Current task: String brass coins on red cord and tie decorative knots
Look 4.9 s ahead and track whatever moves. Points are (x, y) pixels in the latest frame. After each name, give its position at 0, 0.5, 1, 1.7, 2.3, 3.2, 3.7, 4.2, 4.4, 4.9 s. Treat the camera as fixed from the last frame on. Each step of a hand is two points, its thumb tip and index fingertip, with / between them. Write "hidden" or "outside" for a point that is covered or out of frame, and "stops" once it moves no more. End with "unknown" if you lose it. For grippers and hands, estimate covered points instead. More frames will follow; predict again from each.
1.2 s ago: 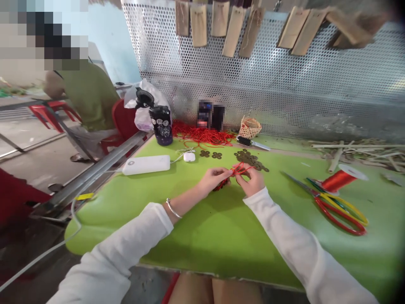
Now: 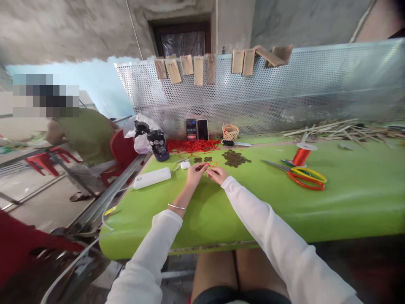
left hand: (207, 163)/(207, 163) (213, 170)/(213, 169) (212, 170)/(212, 169) (211, 170)/(212, 169) (215, 173)/(215, 173) (209, 166)/(209, 169) (205, 163)/(206, 166) (202, 163)/(203, 164) (203, 163)/(204, 163) (210, 164)/(210, 168)
right hand: (205, 170)/(206, 175) (213, 161)/(213, 171) (212, 167)/(212, 167) (213, 170)/(212, 170) (217, 163)/(216, 164) (223, 159)/(223, 159) (210, 173)/(213, 174) (212, 173)/(215, 173) (213, 172)/(215, 173) (215, 166)/(216, 167)

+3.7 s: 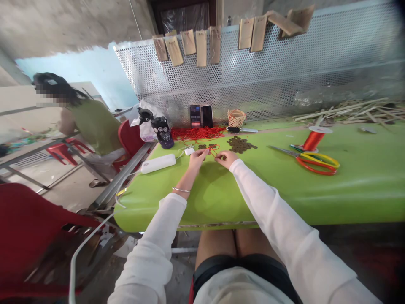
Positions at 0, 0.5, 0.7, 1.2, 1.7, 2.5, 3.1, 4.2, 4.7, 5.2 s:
red cord strung with brass coins: (208, 152) (205, 150) (205, 150) (212, 153) (214, 156) (213, 154) (214, 156) (220, 158) (225, 157) (224, 156)
left hand: (208, 149)/(209, 152) (205, 148)/(206, 150) (206, 148)/(207, 148) (213, 149)/(213, 153) (216, 152)/(216, 155) (218, 155)/(215, 153) (219, 158)/(216, 157) (223, 162)/(222, 157) (222, 163)/(225, 158) (216, 159)/(219, 155)
right hand: (213, 158)/(216, 160) (215, 158)/(218, 159) (216, 158)/(219, 159) (219, 151)/(219, 152) (215, 154)/(214, 154) (215, 152)/(215, 153) (219, 148)/(219, 150) (224, 148)/(228, 148) (226, 148)/(228, 149) (230, 149)/(232, 151)

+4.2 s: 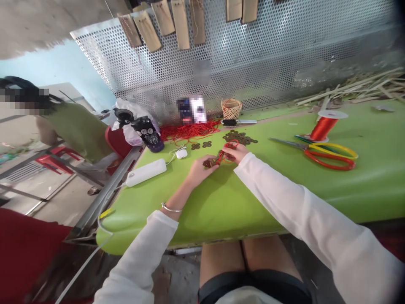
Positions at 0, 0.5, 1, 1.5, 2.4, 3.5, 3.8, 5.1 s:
left hand: (219, 165)/(218, 160) (218, 167)/(221, 161) (211, 163)/(214, 157) (210, 162)/(211, 162) (207, 162)/(211, 161) (211, 168)/(211, 160) (210, 166)/(212, 162) (210, 163)/(214, 160)
right hand: (219, 148)/(224, 147) (222, 148)/(224, 148) (226, 149)/(229, 151) (226, 145)/(228, 149) (226, 153)/(229, 153) (226, 160)/(223, 158) stops

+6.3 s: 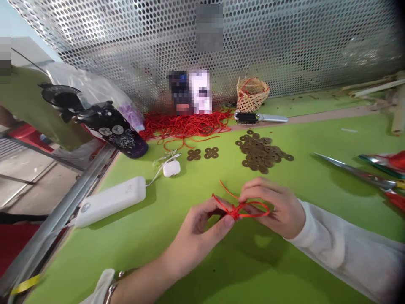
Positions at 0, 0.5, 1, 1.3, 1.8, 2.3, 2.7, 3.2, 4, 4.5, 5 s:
red cord strung with brass coins: (231, 212) (224, 227) (214, 203) (214, 203) (213, 204) (219, 212) (221, 217) (220, 215) (227, 219) (229, 222) (214, 208)
left hand: (238, 217)/(239, 222) (239, 233)/(239, 232) (217, 204)/(220, 202) (217, 202)/(218, 203) (217, 206)/(219, 205) (220, 216)/(225, 215) (222, 222)/(229, 221) (221, 219)/(228, 218) (226, 223)/(233, 222) (230, 225)/(235, 224) (219, 210)/(220, 210)
right hand: (247, 208)/(241, 204) (235, 231)/(228, 227) (230, 243)/(226, 244) (232, 240)/(228, 240) (238, 225)/(232, 225) (251, 201)/(242, 208) (234, 214)/(230, 216) (233, 218)/(231, 218) (242, 221)/(240, 218) (242, 195)/(242, 200) (235, 228)/(235, 216)

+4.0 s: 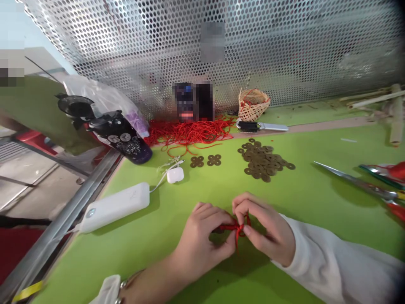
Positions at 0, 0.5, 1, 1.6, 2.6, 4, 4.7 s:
red cord strung with brass coins: (232, 227) (234, 230) (218, 215) (217, 211) (224, 216) (233, 222) (231, 229)
left hand: (230, 231)/(238, 231) (235, 234)/(239, 232) (223, 218)/(225, 218) (221, 213)/(222, 212) (229, 220)/(232, 216) (231, 230)/(235, 217) (232, 232)/(234, 231)
right hand: (246, 229)/(244, 227) (246, 203)/(246, 208) (239, 236)/(239, 224) (245, 230)/(246, 236) (242, 216)/(231, 213) (241, 219)/(241, 222) (241, 227)/(241, 230)

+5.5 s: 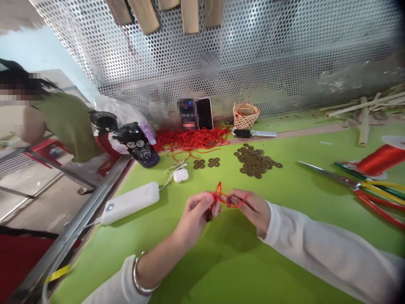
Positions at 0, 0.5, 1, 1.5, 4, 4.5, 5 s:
red cord strung with brass coins: (216, 200) (210, 196) (214, 204) (213, 201) (208, 194) (212, 199) (211, 196)
left hand: (213, 195)/(217, 211) (217, 194)/(218, 196) (219, 203)/(220, 205) (221, 198)/(217, 200) (217, 195)/(217, 189) (221, 198)/(218, 200) (218, 197)/(219, 195)
right hand: (232, 198)/(229, 208) (218, 201)/(221, 211) (230, 183)/(227, 192) (218, 203)/(216, 196) unknown

